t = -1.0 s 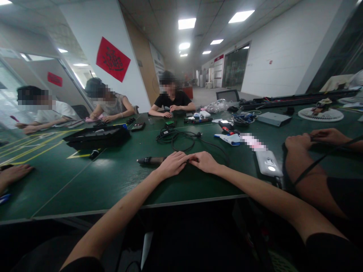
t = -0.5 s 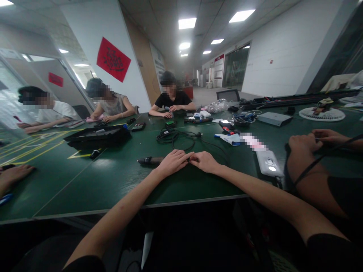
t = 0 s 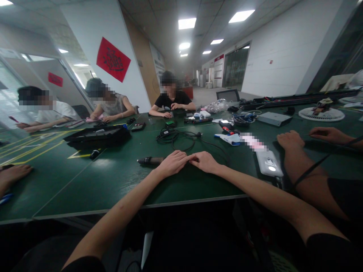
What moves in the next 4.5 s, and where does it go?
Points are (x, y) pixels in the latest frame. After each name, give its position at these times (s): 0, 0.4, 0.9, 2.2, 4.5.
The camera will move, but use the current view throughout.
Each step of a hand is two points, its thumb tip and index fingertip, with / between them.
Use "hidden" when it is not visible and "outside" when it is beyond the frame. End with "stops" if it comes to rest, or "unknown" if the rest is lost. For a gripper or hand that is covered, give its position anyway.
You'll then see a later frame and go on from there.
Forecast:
corded electric screwdriver: (160, 161) (160, 161) (159, 161) (85, 172) (146, 161)
left hand: (186, 163)/(194, 155) (186, 163)/(194, 155) (186, 162)/(187, 159) (119, 154)/(116, 155) (174, 171)/(179, 166)
right hand: (191, 161)/(191, 161) (191, 161)/(191, 160) (190, 161)/(191, 161) (193, 162)/(190, 157) (187, 169)/(188, 168)

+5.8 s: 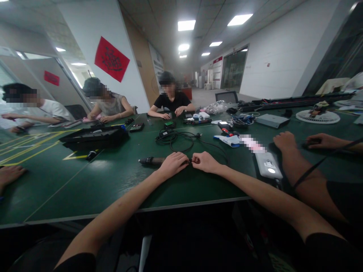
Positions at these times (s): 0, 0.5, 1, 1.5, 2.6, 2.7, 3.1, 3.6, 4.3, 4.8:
left hand: (188, 164)/(188, 161) (187, 164)/(192, 158) (187, 164)/(194, 156) (188, 164)/(194, 154) (188, 163)/(195, 153) (188, 164)/(196, 155) (187, 164)/(195, 155) (188, 163)/(194, 153) (188, 165)/(194, 153) (186, 164)/(188, 161)

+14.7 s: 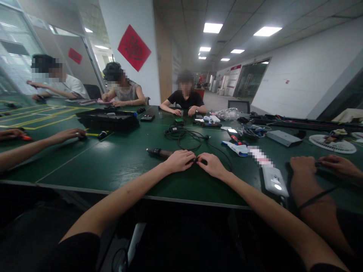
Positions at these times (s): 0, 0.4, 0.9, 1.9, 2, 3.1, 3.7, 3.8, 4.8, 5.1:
left hand: (194, 163)/(194, 159) (194, 162)/(194, 160) (194, 163)/(198, 157) (193, 161)/(203, 153) stops

